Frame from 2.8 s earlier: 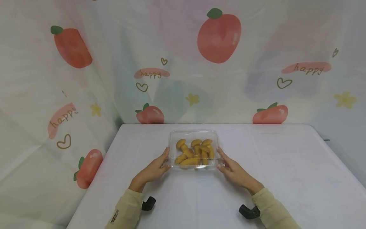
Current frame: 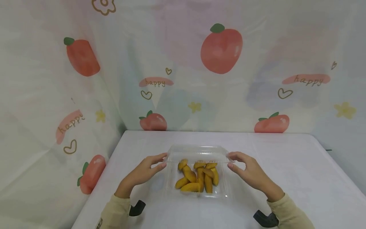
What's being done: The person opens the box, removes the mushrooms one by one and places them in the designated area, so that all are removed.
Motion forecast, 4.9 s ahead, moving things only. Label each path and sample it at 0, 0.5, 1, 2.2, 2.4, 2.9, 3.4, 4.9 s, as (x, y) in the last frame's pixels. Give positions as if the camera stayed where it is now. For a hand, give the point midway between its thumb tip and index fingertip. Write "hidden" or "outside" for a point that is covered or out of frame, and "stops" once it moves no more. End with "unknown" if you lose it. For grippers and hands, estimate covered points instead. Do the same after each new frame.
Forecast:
left hand: (174, 159) (173, 152) (174, 146) (177, 138) (177, 139) (178, 141) (179, 143) (174, 148)
right hand: (233, 159) (233, 148) (231, 144) (225, 141) (225, 142) (224, 144) (224, 147) (226, 151)

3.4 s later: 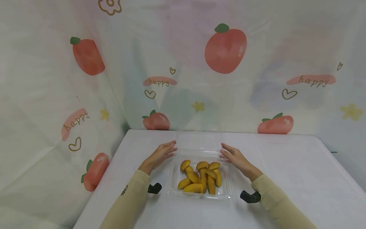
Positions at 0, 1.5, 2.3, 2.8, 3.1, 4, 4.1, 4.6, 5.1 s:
left hand: (182, 143) (177, 148) (182, 156) (182, 165) stops
right hand: (227, 147) (229, 152) (231, 155) (229, 158) (229, 158) (224, 160) (222, 161) (218, 169) (217, 172)

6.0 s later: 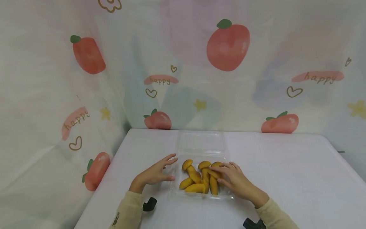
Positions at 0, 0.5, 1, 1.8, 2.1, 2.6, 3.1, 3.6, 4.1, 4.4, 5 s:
yellow mushroom with brownish cap: (214, 181) (214, 182) (214, 181) (217, 174) (225, 163) (234, 157) (242, 154) (242, 152) (248, 153) (248, 155) (241, 160)
right hand: (219, 174) (220, 175) (220, 176) (221, 168) (227, 159) (235, 153) (242, 149) (246, 150) (251, 150) (252, 152) (245, 159)

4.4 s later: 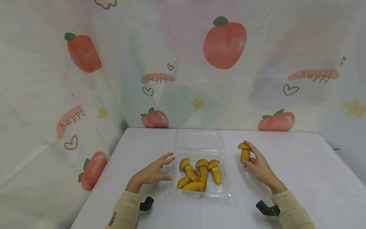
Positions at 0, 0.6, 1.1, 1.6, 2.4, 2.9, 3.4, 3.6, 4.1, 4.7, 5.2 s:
yellow mushroom with brownish cap: (245, 153) (238, 159) stops
right hand: (249, 150) (242, 157) (241, 159) (242, 159) (247, 154) (242, 151) (230, 156) (224, 160) (210, 174) (209, 182) (208, 183)

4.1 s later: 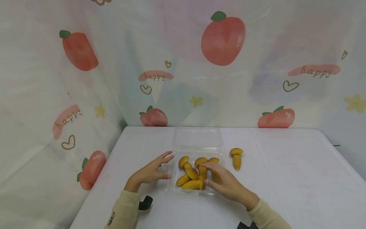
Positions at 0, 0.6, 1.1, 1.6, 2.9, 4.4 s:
yellow mushroom with thick stem: (194, 184) (194, 184) (194, 185) (194, 184) (206, 170) (239, 154)
right hand: (209, 173) (208, 181) (207, 182) (207, 181) (217, 166) (243, 147)

